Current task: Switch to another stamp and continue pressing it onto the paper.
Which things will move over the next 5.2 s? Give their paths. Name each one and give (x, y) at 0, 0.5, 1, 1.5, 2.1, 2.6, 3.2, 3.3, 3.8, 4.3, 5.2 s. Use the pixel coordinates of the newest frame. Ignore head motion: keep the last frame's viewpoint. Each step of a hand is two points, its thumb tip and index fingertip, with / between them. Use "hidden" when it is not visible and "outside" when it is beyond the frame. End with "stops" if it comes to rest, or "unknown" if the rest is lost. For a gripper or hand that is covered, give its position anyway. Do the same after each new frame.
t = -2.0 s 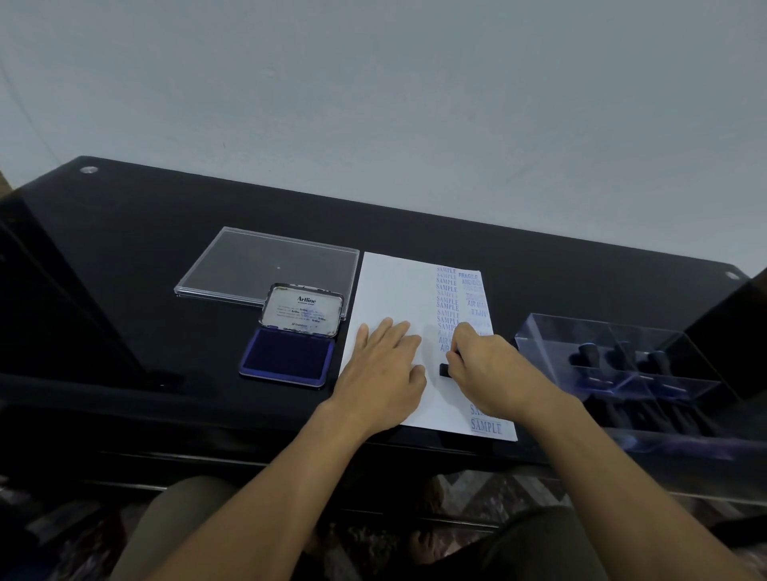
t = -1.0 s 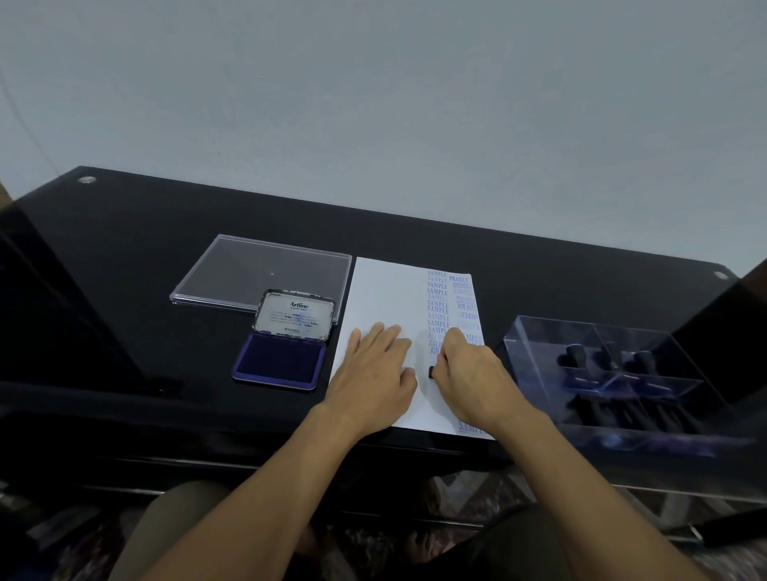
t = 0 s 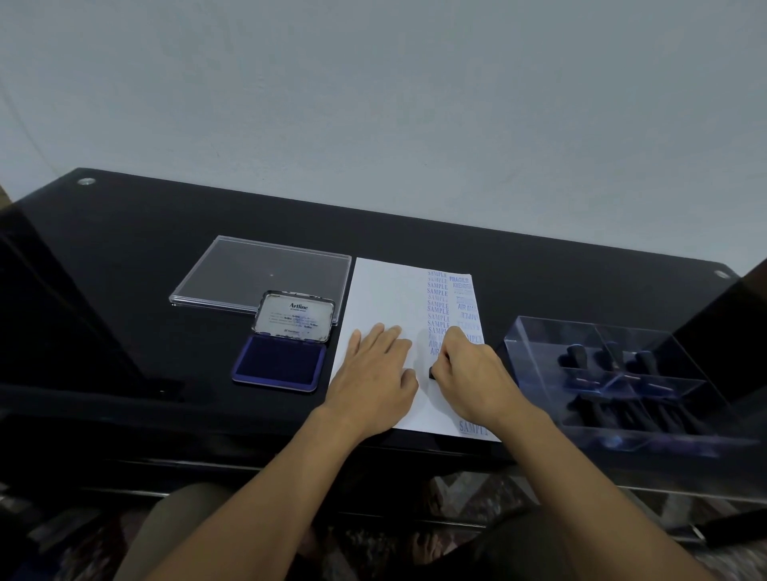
black rubber stamp with blue cap: (442, 370) (441, 371) (441, 370) hidden hidden hidden (495, 321) (503, 313) (514, 311) (511, 312) (310, 338)
left hand: (406, 363)/(408, 336) (406, 364)/(408, 336) (406, 364)/(408, 336) (405, 364)/(408, 336) (406, 364)/(408, 336) (408, 364)/(408, 335) (400, 356)/(407, 328) (398, 348)/(406, 320) (379, 327)/(384, 302) (365, 325)/(369, 300) (198, 343)/(199, 316)
right hand: (444, 355)/(456, 364) (443, 354)/(453, 365) (445, 356)/(454, 365) (443, 354)/(451, 362) (443, 355)/(453, 364) (443, 356)/(454, 366) (500, 302)/(498, 316) (509, 297)/(505, 309) (517, 297)/(512, 306) (518, 300)/(512, 306) (307, 330)/(308, 333)

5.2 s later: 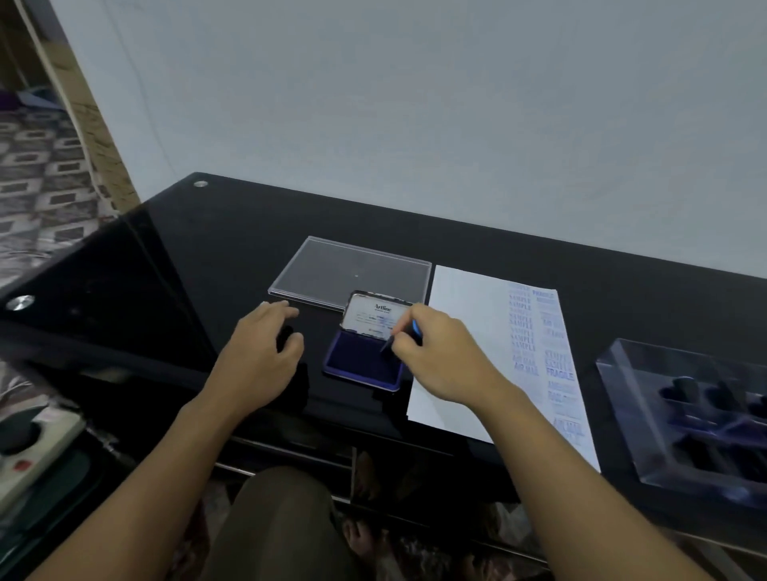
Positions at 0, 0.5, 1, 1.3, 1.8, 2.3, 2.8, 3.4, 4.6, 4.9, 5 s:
left hand: (295, 334)/(296, 309) (302, 348)/(297, 326) (301, 350)/(296, 329) (302, 351)/(297, 330) (302, 348)/(297, 328) (302, 348)/(297, 327) (300, 350)/(297, 329) (303, 343)/(303, 317) stops
right hand: (399, 331)/(399, 334) (377, 342)/(386, 343) (376, 343)/(385, 342) (376, 344)/(386, 344) (375, 342)/(384, 341) (373, 343)/(382, 340) (378, 344)/(386, 344) (358, 333)/(368, 335) (340, 340)/(347, 338) stops

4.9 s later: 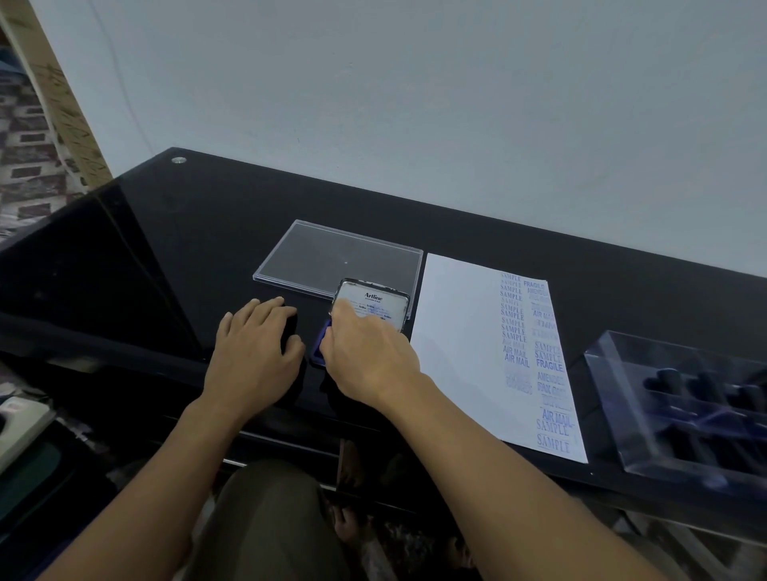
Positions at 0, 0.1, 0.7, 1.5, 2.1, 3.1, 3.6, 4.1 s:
black rubber stamp with blue cap: hidden hidden (391, 324) (536, 377) (525, 389) (519, 390) stops
left hand: (292, 336)/(291, 308) (291, 337)/(291, 309) (310, 317)/(309, 289) (481, 347)/(481, 313) (484, 368)/(492, 339) (482, 372)/(489, 345) stops
right hand: (329, 331)/(339, 328) (329, 330)/(339, 327) (379, 318)/(392, 334) (536, 368)/(538, 370) (521, 379)/(535, 384) (520, 380)/(532, 384) stops

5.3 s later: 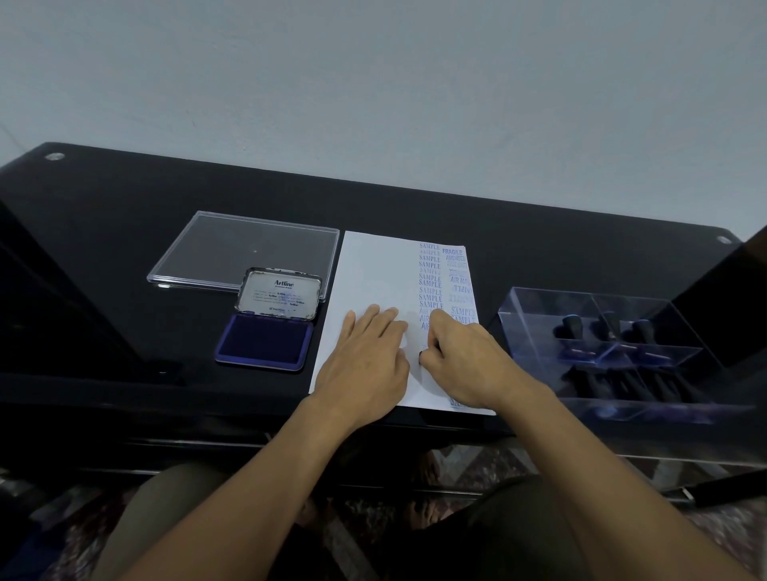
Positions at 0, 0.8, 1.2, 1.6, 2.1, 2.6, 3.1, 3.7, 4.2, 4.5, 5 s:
black rubber stamp with blue cap: hidden hidden hidden hidden (505, 297) (566, 290) (577, 357) (563, 379) (573, 390) stops
left hand: (396, 344)/(404, 316) (396, 344)/(403, 316) (396, 344)/(404, 316) (397, 344)/(405, 318) (388, 340)/(403, 313) (367, 306)/(377, 281) (458, 334)/(464, 308) (560, 389)/(553, 345) (561, 346)/(546, 308) (548, 326)/(537, 291) (546, 321)/(533, 291)
right hand: (429, 346)/(437, 348) (429, 346)/(437, 349) (429, 345)/(438, 348) (429, 343)/(438, 345) (512, 276)/(505, 289) (587, 271)/(562, 277) (585, 353)/(585, 355) (569, 385)/(583, 386) (612, 309)/(601, 325) (579, 318)/(586, 313) (568, 313)/(584, 303)

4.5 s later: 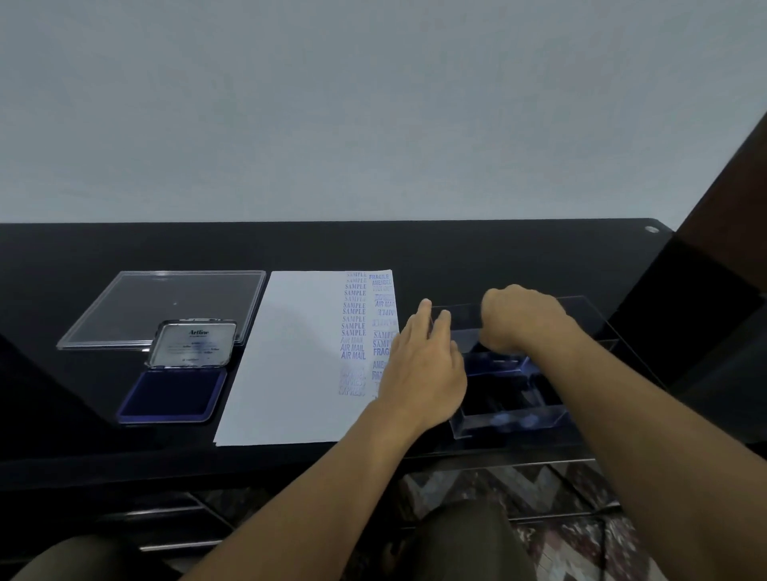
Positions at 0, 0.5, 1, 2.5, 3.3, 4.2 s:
black rubber stamp with blue cap: (493, 334) (492, 324) (465, 295) (154, 359) hidden hidden
left hand: (453, 339)/(444, 305) (452, 335)/(442, 306) (369, 317)/(366, 280) (93, 389)/(89, 358) stops
right hand: (491, 327)/(495, 321) (480, 323)/(495, 311) (459, 276)/(462, 285) (116, 358)/(136, 360) (121, 370)/(137, 371) (124, 378)/(136, 377)

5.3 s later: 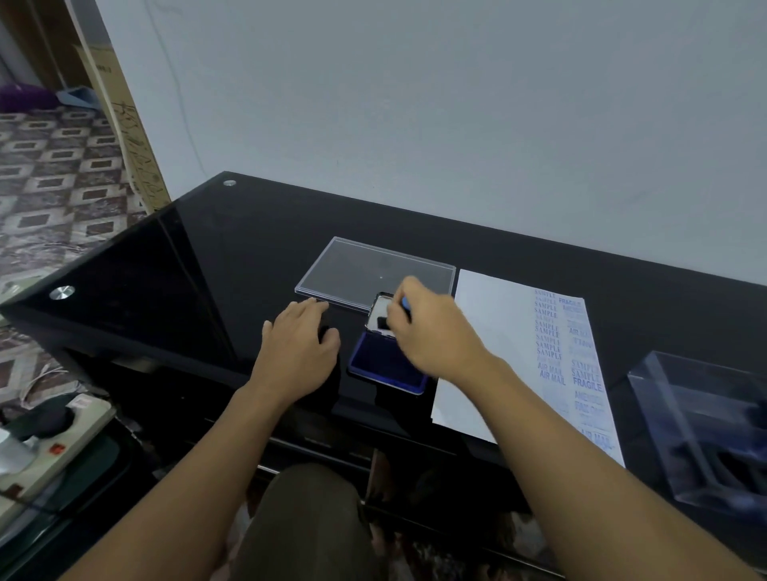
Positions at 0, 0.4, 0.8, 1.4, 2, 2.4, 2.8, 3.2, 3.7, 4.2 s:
black rubber stamp with blue cap: (397, 316) (470, 313) (559, 362) (576, 410) (565, 413) (556, 418) stops
left hand: (331, 327)/(326, 302) (382, 305)/(380, 276) (489, 349)/(487, 321) (518, 388)/(521, 355) (518, 394)/(518, 364) stops
right hand: (393, 298)/(401, 312) (469, 294)/(477, 310) (559, 341)/(565, 357) (573, 382)/(580, 404) (560, 390)/(572, 410) (554, 395)/(570, 409) (555, 395)/(573, 408) (557, 395)/(572, 409) (559, 391)/(565, 403) (560, 389)/(564, 401)

